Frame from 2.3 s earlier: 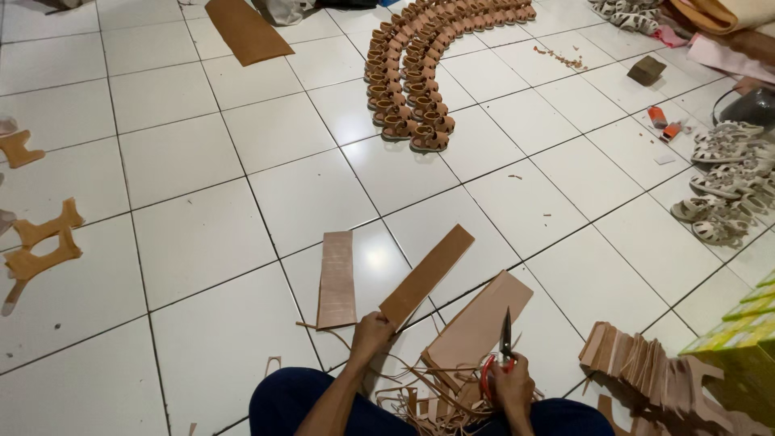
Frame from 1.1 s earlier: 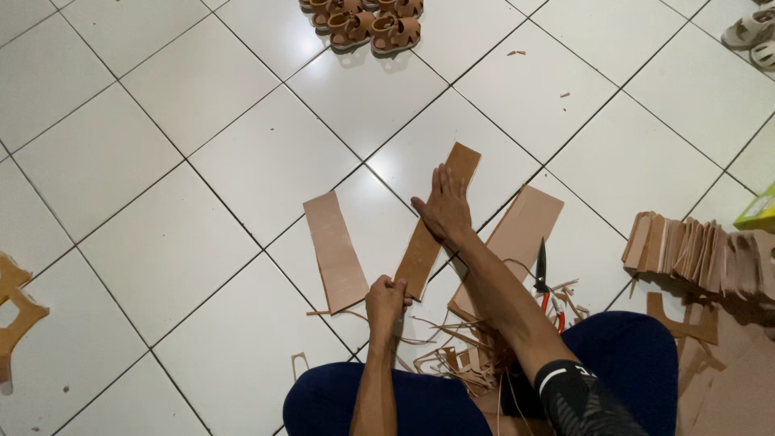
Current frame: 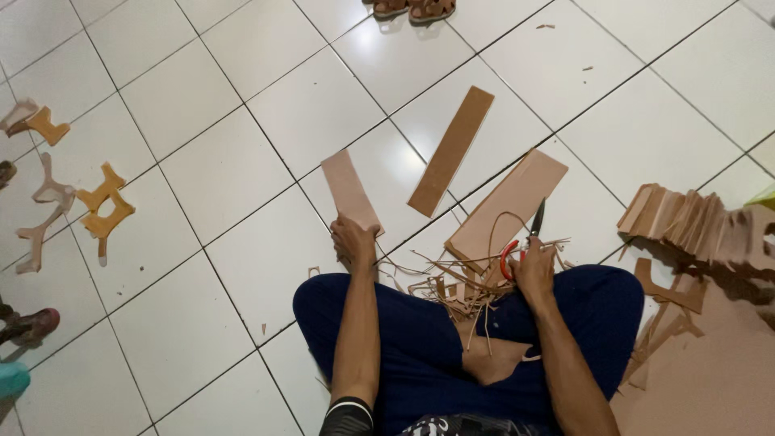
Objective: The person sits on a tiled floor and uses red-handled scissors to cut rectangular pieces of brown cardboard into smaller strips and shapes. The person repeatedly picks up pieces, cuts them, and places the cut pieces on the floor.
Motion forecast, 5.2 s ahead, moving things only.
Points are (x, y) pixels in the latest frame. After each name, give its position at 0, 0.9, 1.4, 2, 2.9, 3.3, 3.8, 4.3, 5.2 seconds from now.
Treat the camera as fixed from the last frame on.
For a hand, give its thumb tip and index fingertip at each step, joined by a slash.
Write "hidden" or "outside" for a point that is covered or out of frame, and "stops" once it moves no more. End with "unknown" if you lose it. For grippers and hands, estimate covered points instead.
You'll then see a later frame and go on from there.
red-handled scissors: (530, 242) outside outside outside outside outside (443, 432) (445, 433) outside
wide two-tone tan and brown cardboard rectangle: (351, 196) outside outside (265, 374) (307, 388) (296, 386) (307, 383) (310, 382) (334, 385)
left hand: (386, 210)/(333, 192) outside/(354, 410) outside/(421, 412) (286, 407)/(300, 377) (331, 405)/(338, 375) (320, 403)/(327, 370) (330, 396)/(337, 368) (336, 395)/(342, 367) (356, 402)/(361, 375)
right hand: (495, 241)/(527, 203) (458, 420)/(474, 410) outside (387, 407)/(384, 415) (413, 414)/(418, 413) (401, 409)/(407, 406) (412, 401)/(419, 400) (414, 403)/(421, 400) (429, 405)/(435, 405)

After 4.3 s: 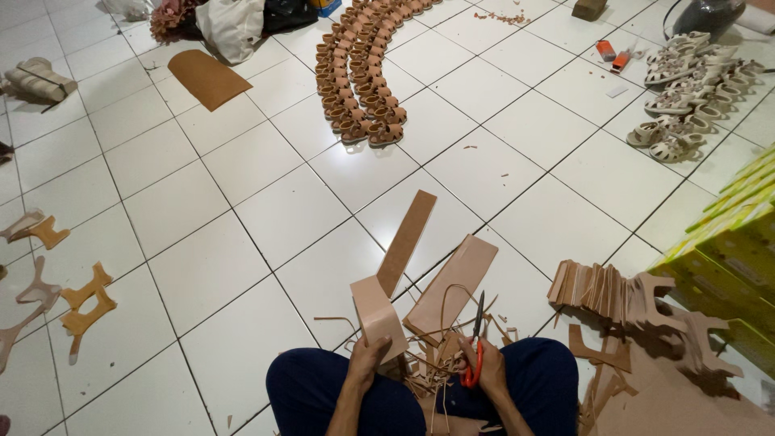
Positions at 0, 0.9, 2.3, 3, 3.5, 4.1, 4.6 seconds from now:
red-handled scissors: (475, 339) (487, 340) (518, 392) (520, 396) (519, 398) (532, 405) (573, 416)
wide two-tone tan and brown cardboard rectangle: (378, 317) (395, 317) (478, 374) (487, 385) (487, 393) (489, 387) (506, 348)
left hand: (399, 319)/(397, 311) (413, 323)/(411, 314) (499, 381)/(493, 369) (504, 386)/(499, 377) (502, 387)/(499, 378) (509, 387)/(502, 377) (537, 357)/(528, 351)
right hand: (451, 325)/(453, 334) (461, 325)/(464, 335) (487, 390)/(489, 382) (488, 406)/(487, 389) (489, 405)/(489, 390) (501, 405)/(503, 398) (549, 415)/(549, 408)

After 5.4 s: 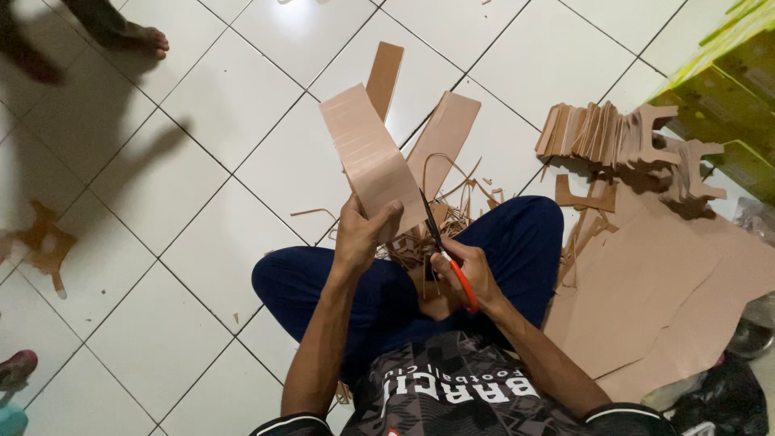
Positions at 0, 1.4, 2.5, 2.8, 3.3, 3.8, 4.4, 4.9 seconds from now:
red-handled scissors: (443, 251) (428, 258) (433, 276) (432, 265) (457, 249) (414, 267) (409, 267) (412, 278)
wide two-tone tan and brown cardboard rectangle: (373, 161) (381, 227) (393, 261) (404, 275) (326, 171) (337, 194) (349, 207) (352, 225)
left hand: (396, 204)/(387, 189) (386, 228)/(374, 204) (378, 217)/(369, 193) (393, 230)/(384, 205) (280, 180)/(274, 178) (357, 214)/(359, 198) (364, 235)/(354, 207) (356, 227)/(353, 207)
right hand: (430, 255)/(428, 243) (413, 267)/(409, 253) (418, 273)/(422, 275) (408, 268)/(407, 259) (445, 241)/(441, 256) (403, 269)/(408, 278) (395, 269)/(394, 258) (407, 279)/(404, 288)

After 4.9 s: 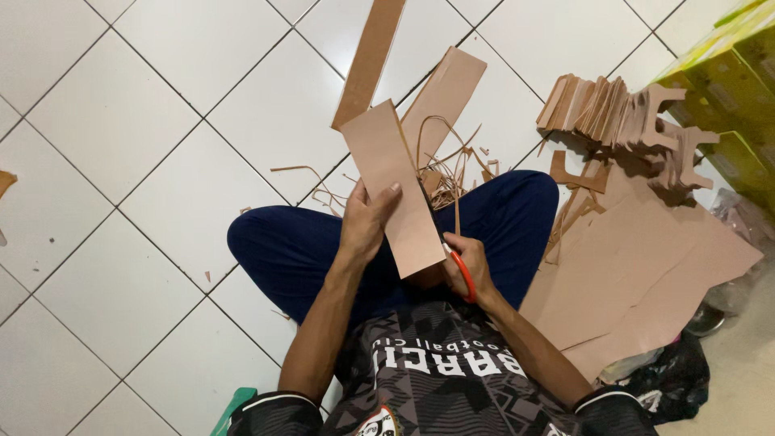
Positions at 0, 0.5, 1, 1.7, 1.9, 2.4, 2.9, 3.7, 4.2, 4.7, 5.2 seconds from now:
red-handled scissors: (447, 248) (445, 243) (441, 244) (451, 226) (449, 231) (446, 221) (430, 230) (401, 243) (458, 239) (447, 240) (407, 216)
wide two-tone tan and brown cardboard rectangle: (394, 189) (404, 213) (408, 236) (408, 242) (387, 202) (404, 209) (399, 218) (393, 210) (414, 221) (402, 228) (370, 192)
thin brown cardboard offcut: hidden hidden hidden hidden (350, 125) (350, 125) (350, 125) (350, 125) (350, 125) (289, 128) (232, 132)
left hand: (401, 192)/(393, 169) (406, 200)/(390, 169) (397, 201)/(383, 169) (402, 206)/(391, 177) (381, 174)/(356, 154) (409, 218)/(404, 203) (398, 229)/(399, 224) (387, 238)/(392, 241) (383, 130)/(373, 112) (332, 142)/(318, 104) (382, 187)/(392, 206)
right hand: (442, 249)/(438, 257) (433, 242)/(429, 245) (422, 240)/(425, 243) (439, 224)/(435, 236) (423, 237)/(425, 229) (422, 219)/(428, 204) (408, 227)/(418, 212) (388, 248)/(395, 223) (433, 237)/(440, 224) (423, 240)/(428, 228) (390, 224)/(403, 192)

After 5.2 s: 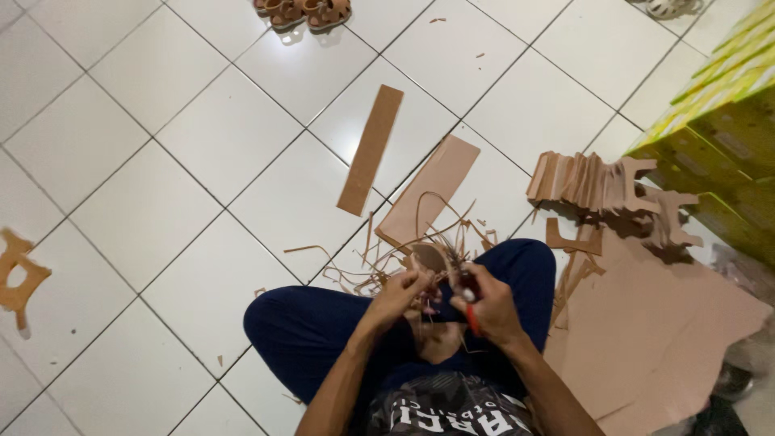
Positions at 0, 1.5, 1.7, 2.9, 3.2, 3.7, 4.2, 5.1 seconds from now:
red-handled scissors: (464, 288) (433, 291) (424, 288) (423, 266) (430, 262) (440, 259) (437, 256) (423, 278)
wide two-tone tan and brown cardboard rectangle: (427, 266) (404, 284) (400, 290) (398, 256) (406, 249) (415, 262) (410, 253) (405, 296)
left hand: (442, 263)/(449, 279) (415, 293)/(423, 291) (414, 296)/(421, 299) (403, 266)/(405, 272) (409, 267)/(407, 273) (411, 258)/(415, 264) (408, 263)/(407, 261) (396, 270)/(404, 276)
right hand: (448, 296)/(459, 266) (401, 291)/(418, 273) (399, 284)/(407, 270) (405, 266)/(410, 249) (409, 268)/(420, 245) (419, 259)/(427, 245) (416, 256)/(427, 245) (403, 282)/(410, 266)

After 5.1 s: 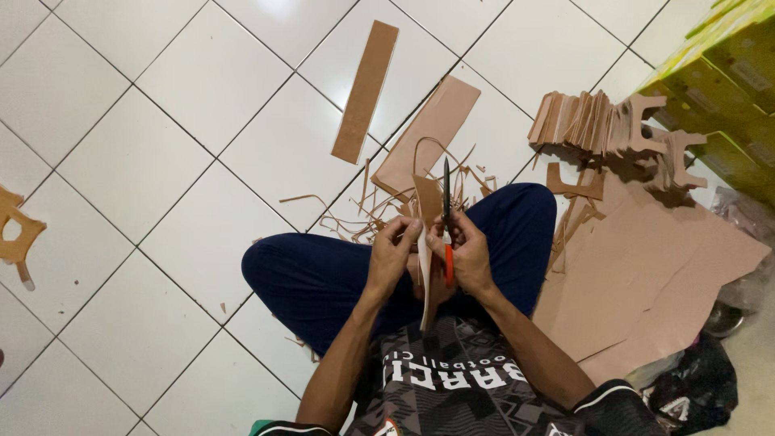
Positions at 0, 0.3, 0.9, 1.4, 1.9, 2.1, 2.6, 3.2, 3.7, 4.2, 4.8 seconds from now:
red-handled scissors: (447, 230) (452, 220) (451, 221) (442, 233) (436, 238) (445, 237) (418, 260) (440, 268) (444, 255) stops
wide two-tone tan and brown cardboard rectangle: (429, 248) (429, 238) (429, 253) (424, 265) (417, 222) (431, 269) (387, 253) (351, 197) (341, 192) (344, 197) (347, 197)
left hand: (419, 222)/(426, 228) (423, 236)/(423, 239) (417, 233)/(421, 220) (406, 222)/(410, 215) (408, 229)/(406, 226) (404, 231)/(406, 229) (386, 216)/(407, 225) (361, 207)/(352, 189) (352, 215)/(363, 184) (345, 215)/(365, 188) (346, 214)/(364, 193)
right hand: (427, 235)/(433, 219) (431, 224)/(440, 209) (429, 228)/(437, 215) (421, 240)/(425, 226) (424, 251)/(419, 227) (426, 250)/(422, 234) (425, 267)/(410, 249) (429, 277)/(440, 255) (428, 272)/(446, 243) (427, 276)/(445, 245) (426, 278)/(443, 245)

